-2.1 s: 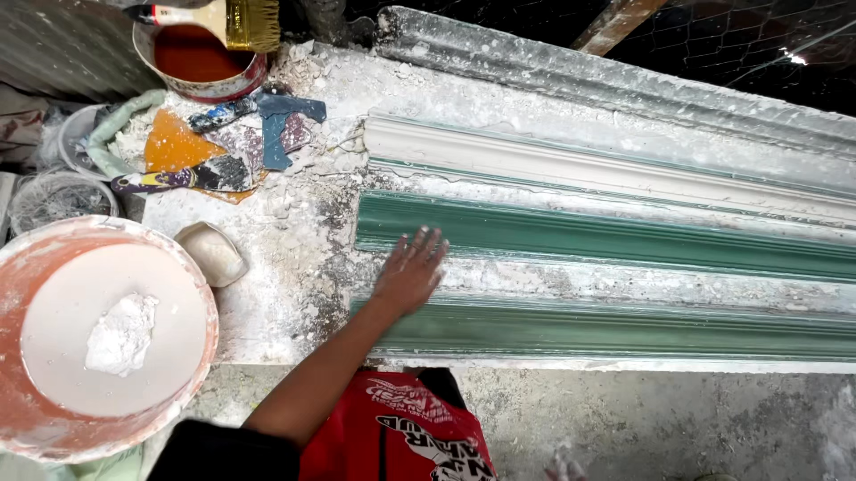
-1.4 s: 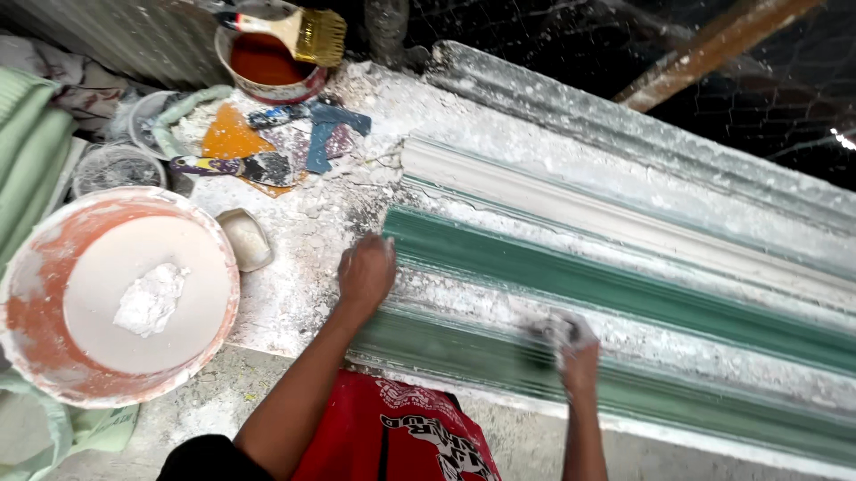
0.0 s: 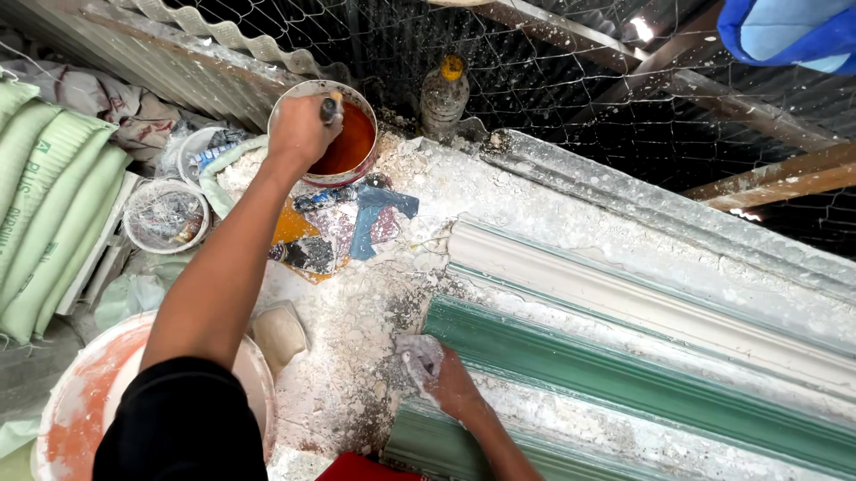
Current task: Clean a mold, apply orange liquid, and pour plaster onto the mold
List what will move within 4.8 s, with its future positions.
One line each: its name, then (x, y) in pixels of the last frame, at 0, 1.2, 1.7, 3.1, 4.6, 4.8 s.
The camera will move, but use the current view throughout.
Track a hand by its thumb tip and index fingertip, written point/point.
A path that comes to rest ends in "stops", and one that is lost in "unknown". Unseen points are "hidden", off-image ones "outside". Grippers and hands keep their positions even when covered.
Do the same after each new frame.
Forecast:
wide wooden paintbrush with black-tipped handle: (332, 104) (309, 130) (473, 330) (604, 472) outside outside
left hand: (331, 115)/(329, 126) (317, 105)/(314, 106) (492, 352)/(486, 339) (593, 469)/(602, 456) outside outside
right hand: (404, 356)/(396, 346) (425, 354)/(412, 336) (537, 398)/(534, 384) outside outside outside

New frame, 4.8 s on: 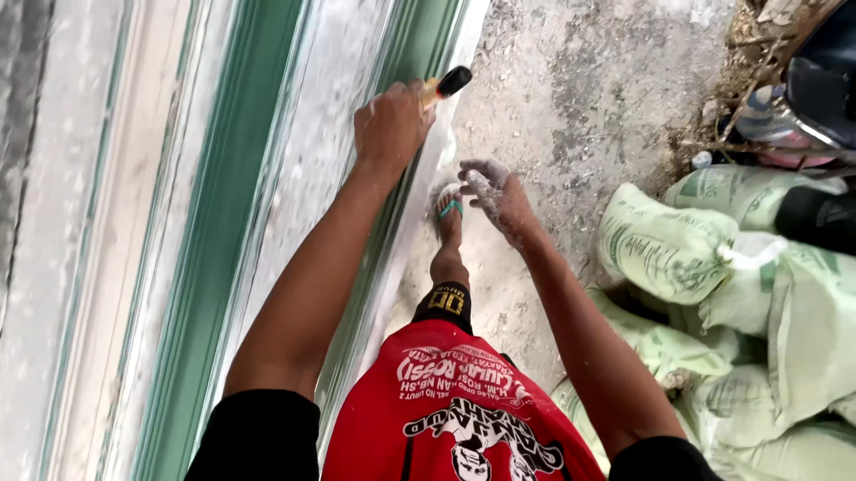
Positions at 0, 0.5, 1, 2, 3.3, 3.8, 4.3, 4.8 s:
wide wooden paintbrush with black-tipped handle: (435, 91) outside outside (278, 451) outside outside outside outside
left hand: (431, 114)/(417, 98) outside outside (284, 451)/(272, 427) outside outside outside outside
right hand: (469, 174)/(462, 169) (528, 121)/(524, 113) (602, 148)/(594, 139) (489, 419)/(485, 402) outside outside outside outside

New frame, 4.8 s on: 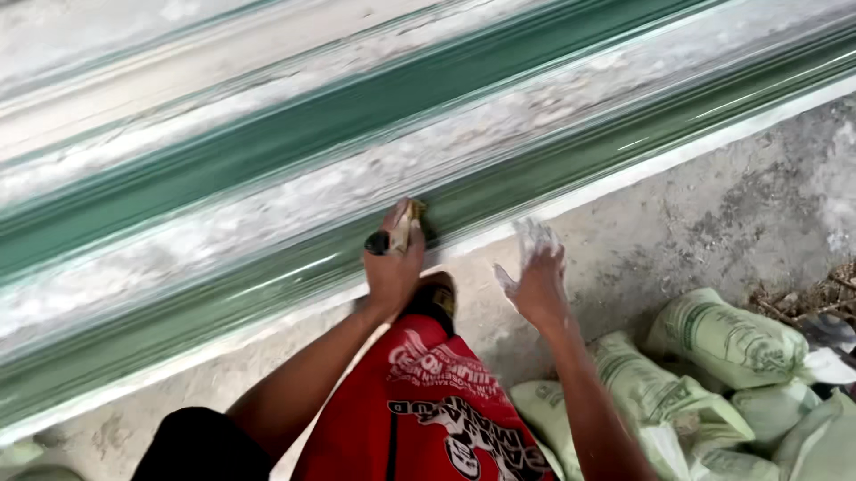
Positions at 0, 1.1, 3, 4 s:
wide wooden paintbrush with black-tipped handle: (399, 230) outside (594, 129) (4, 392)
left hand: (414, 227)/(411, 206) outside (607, 130)/(587, 128) (21, 380)/(22, 396)
right hand: (489, 284)/(529, 244) outside outside (359, 154)/(353, 149)

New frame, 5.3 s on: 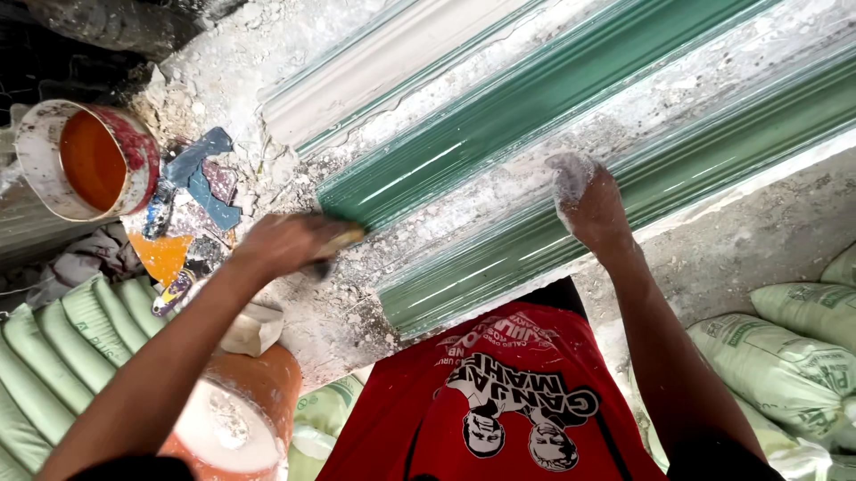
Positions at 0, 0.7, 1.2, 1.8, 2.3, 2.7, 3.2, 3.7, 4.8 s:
wide wooden paintbrush with black-tipped handle: (333, 242) (683, 42) outside outside outside outside outside outside outside
left hand: (327, 249)/(343, 234) (672, 49)/(664, 34) outside outside outside outside outside outside outside
right hand: (559, 179)/(549, 176) (742, 113)/(721, 107) outside outside outside outside outside outside outside

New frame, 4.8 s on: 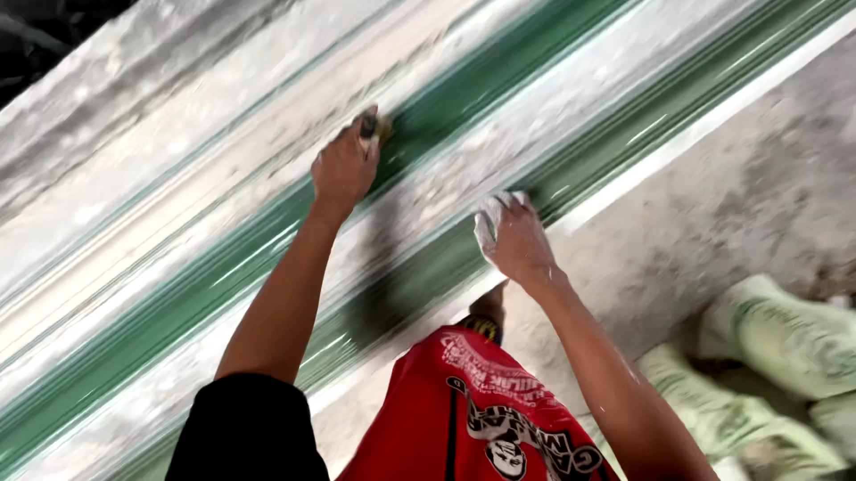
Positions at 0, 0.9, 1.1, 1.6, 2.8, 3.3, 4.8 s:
wide wooden paintbrush with black-tipped handle: (372, 130) (25, 445) outside outside (443, 72) outside (481, 96)
left hand: (375, 148)/(366, 125) (30, 447)/(22, 410) outside outside (457, 82)/(441, 103) outside (499, 88)/(479, 65)
right hand: (477, 225)/(481, 216) (191, 405)/(197, 383) (157, 427)/(168, 411) (220, 401)/(217, 389) (570, 189)/(565, 179) (716, 44)/(709, 44) (614, 139)/(611, 117)

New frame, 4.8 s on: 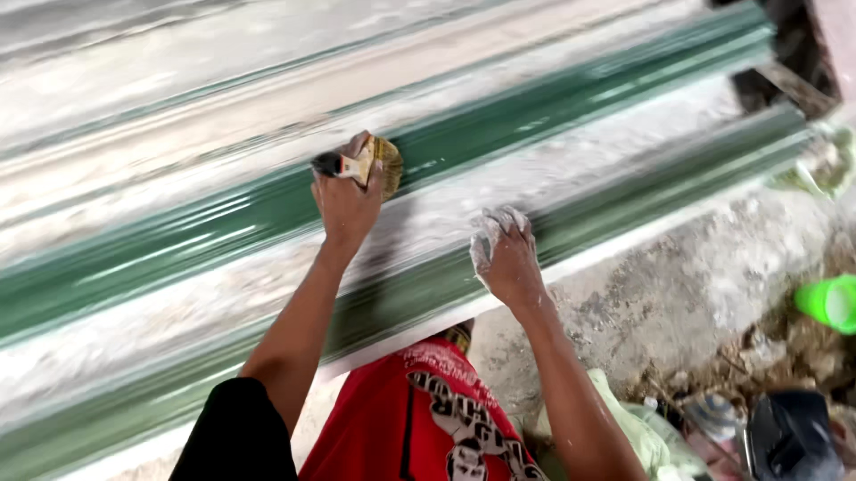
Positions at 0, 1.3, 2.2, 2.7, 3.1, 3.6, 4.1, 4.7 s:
wide wooden paintbrush with black-tipped handle: (358, 164) outside outside outside stops
left hand: (378, 163)/(362, 134) outside outside outside outside outside outside outside
right hand: (471, 243)/(475, 221) outside outside outside outside outside outside outside

